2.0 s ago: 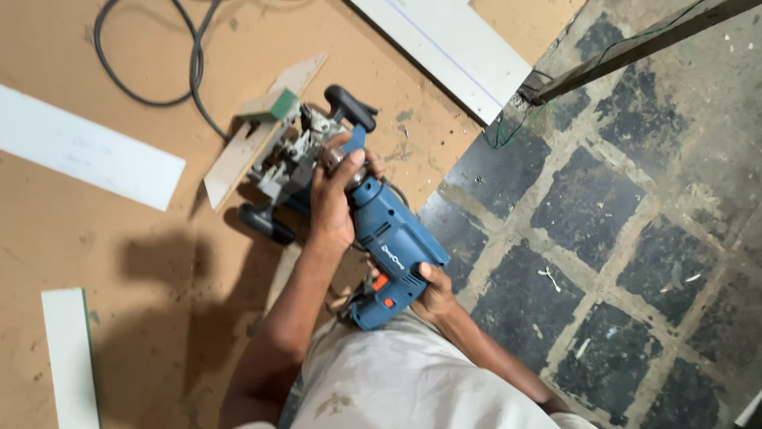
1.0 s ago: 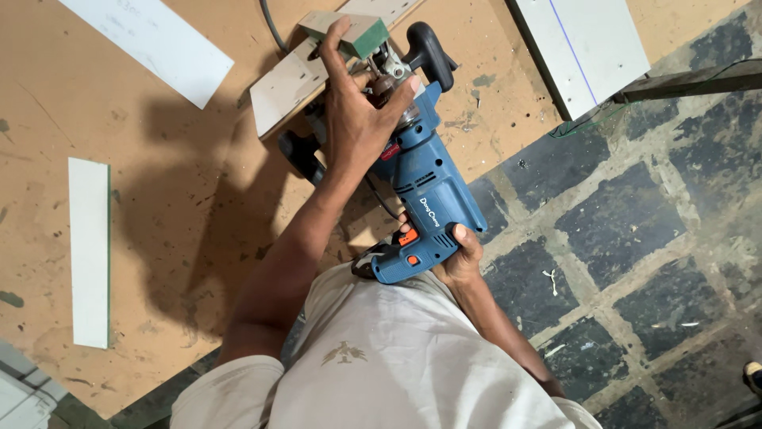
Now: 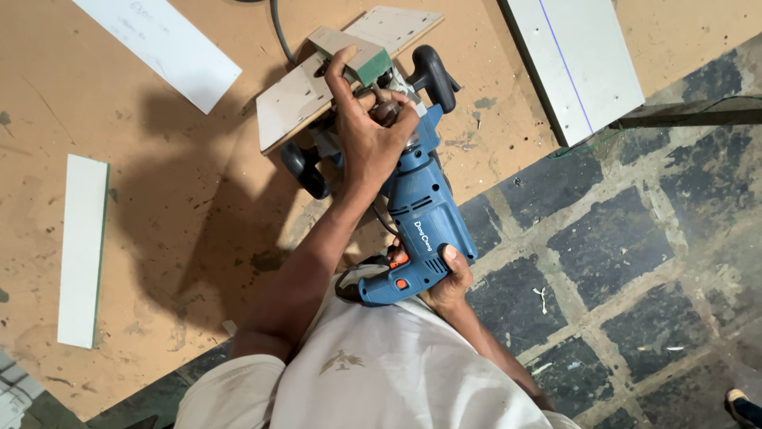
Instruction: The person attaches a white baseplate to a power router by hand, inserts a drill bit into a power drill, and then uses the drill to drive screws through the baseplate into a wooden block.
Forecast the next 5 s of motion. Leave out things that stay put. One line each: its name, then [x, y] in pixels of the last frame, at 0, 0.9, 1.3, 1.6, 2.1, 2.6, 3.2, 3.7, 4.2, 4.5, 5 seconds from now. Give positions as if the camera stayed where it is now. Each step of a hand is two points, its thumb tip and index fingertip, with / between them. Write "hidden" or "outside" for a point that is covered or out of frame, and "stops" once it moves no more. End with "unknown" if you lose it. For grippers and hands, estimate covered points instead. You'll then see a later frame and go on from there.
blue power drill: [425, 217] [450, 227] [483, 234] [554, 251] [753, 268] [709, 98] [569, 73] [559, 76] [549, 78] [540, 87] [661, 85]
left hand: [405, 109]/[358, 51] [374, 88]/[353, 55] [375, 90]/[334, 47] [429, 134]/[384, 93] [736, 172]/[726, 129] [742, 53]/[722, 42] [566, 23]/[540, 28] unknown
right hand: [449, 249]/[406, 229] [484, 266]/[435, 230] [512, 276]/[463, 231] [582, 305]/[533, 247] [755, 322]/[711, 260] [742, 140]/[707, 121] outside outside outside outside outside

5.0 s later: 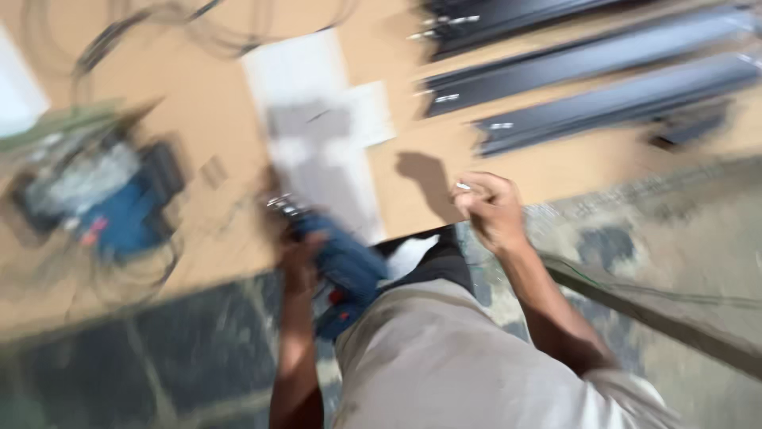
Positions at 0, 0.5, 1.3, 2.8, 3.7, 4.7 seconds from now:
blue power drill: [339, 260] [183, 347] outside [164, 423] [218, 319] [196, 315]
power router with white baseplate: [95, 191] [95, 191] [95, 191] [95, 191] [123, 235] [126, 224]
small silver screw: [462, 187] [139, 260] outside hidden [234, 342] [209, 321]
left hand: [321, 232]/[321, 219] [191, 346]/[193, 308] outside outside outside outside
right hand: [465, 198]/[461, 181] [141, 265]/[140, 257] outside outside/[163, 401] [230, 320]/[212, 284] [204, 314]/[185, 289]

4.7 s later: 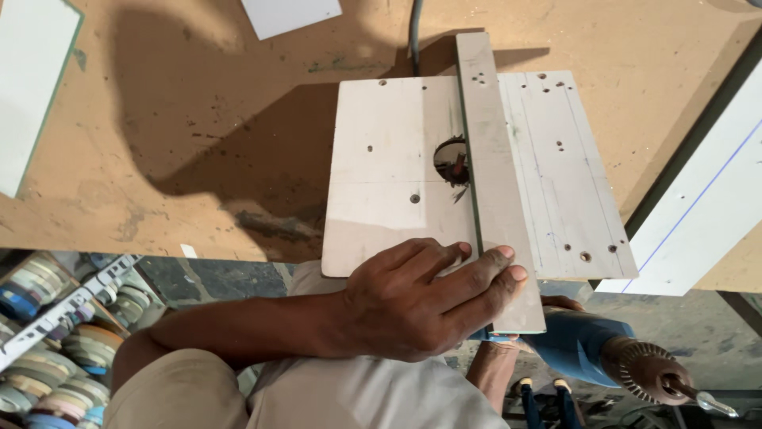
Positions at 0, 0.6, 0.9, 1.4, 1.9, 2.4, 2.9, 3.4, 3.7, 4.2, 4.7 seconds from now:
blue power drill: [586, 348] [577, 337] [573, 345] [566, 341] [568, 333] [570, 344] [570, 345] [571, 346] [572, 351] [541, 339] [473, 303]
power router with white baseplate: [470, 179] [495, 165] [498, 170] [493, 178] [486, 166] [477, 159] [473, 159] [470, 157] [472, 159] [480, 172] [512, 238]
small silver screw: [717, 404] [674, 391] [664, 400] [655, 389] [670, 362] [691, 374] [687, 370] [690, 370] [691, 377] [540, 271] [404, 175]
left hand: [489, 285]/[514, 273] [496, 272]/[511, 259] [493, 274]/[516, 260] [492, 279]/[512, 266] [477, 248]/[505, 246] [474, 253]/[499, 235] [480, 249]/[499, 233] [478, 249]/[499, 230] [472, 252]/[499, 228] [480, 232]/[504, 215] [487, 235]/[536, 244]
right hand: [571, 340]/[557, 301] [580, 323]/[579, 299] [582, 341]/[578, 306] [569, 332]/[567, 304] [574, 332]/[570, 302] [558, 368]/[567, 312] [551, 382]/[561, 318] [552, 383]/[561, 318] [553, 390]/[564, 324] [546, 387]/[504, 328] [502, 356]/[475, 296]

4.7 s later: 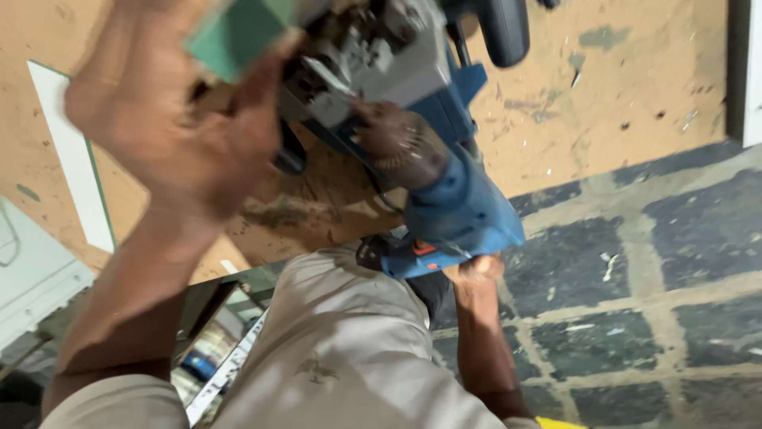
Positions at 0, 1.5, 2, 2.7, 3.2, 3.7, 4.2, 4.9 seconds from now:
blue power drill: [450, 205] [434, 184] [435, 186] [454, 206] [433, 198] [434, 187] [436, 179] [440, 160]
power router with white baseplate: [375, 66] [391, 61] [373, 59] [365, 17] [347, 11] [353, 8] [353, 9] [401, 19]
small silver screw: [324, 74] [284, 34] [305, 35] hidden hidden hidden hidden hidden
left hand: [259, 28]/outside [296, 62]/[250, 8] [261, 56]/outside [251, 46]/outside [288, 26]/outside [257, 23]/outside [261, 20]/outside outside
right hand: [492, 258]/[455, 200] [461, 252]/[433, 197] [456, 249]/[433, 190] [376, 118]/[369, 91] [441, 275]/[480, 195] [450, 263]/[474, 195] [459, 254]/[469, 185] [462, 232]/[446, 172]

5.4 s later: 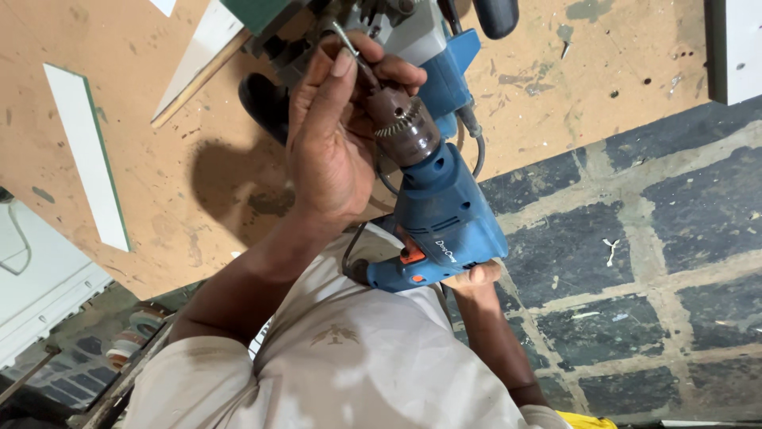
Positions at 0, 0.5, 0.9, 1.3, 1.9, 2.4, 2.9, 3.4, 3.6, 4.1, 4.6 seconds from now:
blue power drill: [438, 205] [440, 182] [444, 188] [443, 188] [474, 234] [484, 240] [480, 232] [462, 218] [463, 225] [475, 248] [479, 255]
power router with white baseplate: [381, 36] [381, 36] [381, 36] [381, 36] [381, 36] [381, 36] [375, 56] [364, 72] [365, 72] [363, 79] [361, 85]
small silver screw: [345, 39] [342, 30] [345, 33] [329, 42] hidden hidden hidden hidden hidden hidden hidden
left hand: [339, 61]/[371, 68] [324, 39]/[355, 43] [337, 49]/[363, 47] [361, 83]/[367, 85] outside outside outside outside outside outside outside
right hand: [470, 255]/[428, 207] [488, 244]/[433, 216] [490, 245]/[432, 223] [492, 245]/[431, 233] [497, 255]/[460, 227] [520, 283]/[468, 219] [517, 266]/[454, 210] [496, 255]/[435, 223] [494, 271]/[438, 252] [463, 267]/[447, 258] [439, 292]/[460, 292]

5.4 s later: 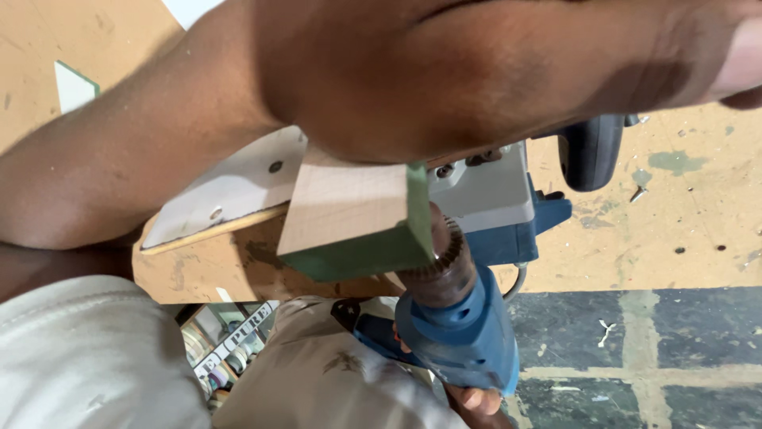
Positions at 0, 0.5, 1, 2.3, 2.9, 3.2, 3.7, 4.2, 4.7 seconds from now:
blue power drill: [455, 324] [454, 319] [438, 325] [437, 312] [440, 305] [443, 300] [542, 373] [635, 269] [644, 241]
power router with white baseplate: [417, 179] [427, 167] [423, 188] [441, 196] [451, 190] [449, 193] [423, 186] [438, 205] [430, 195]
left hand: [611, 121]/[582, 137] [645, 102]/[608, 130] [660, 115]/[623, 142] [679, 136]/[644, 165] [753, 135]/[693, 154] [705, 186]/[686, 185] [405, 340]/[415, 270] [403, 325]/[406, 295] [409, 323]/[422, 286]
right hand: [407, 349]/[419, 343] [405, 352]/[420, 342] [429, 369]/[423, 334] [445, 389]/[436, 305] [442, 380]/[449, 293] [447, 365]/[424, 290] [539, 419]/[530, 371] [642, 331]/[625, 274] [640, 302]/[625, 246]

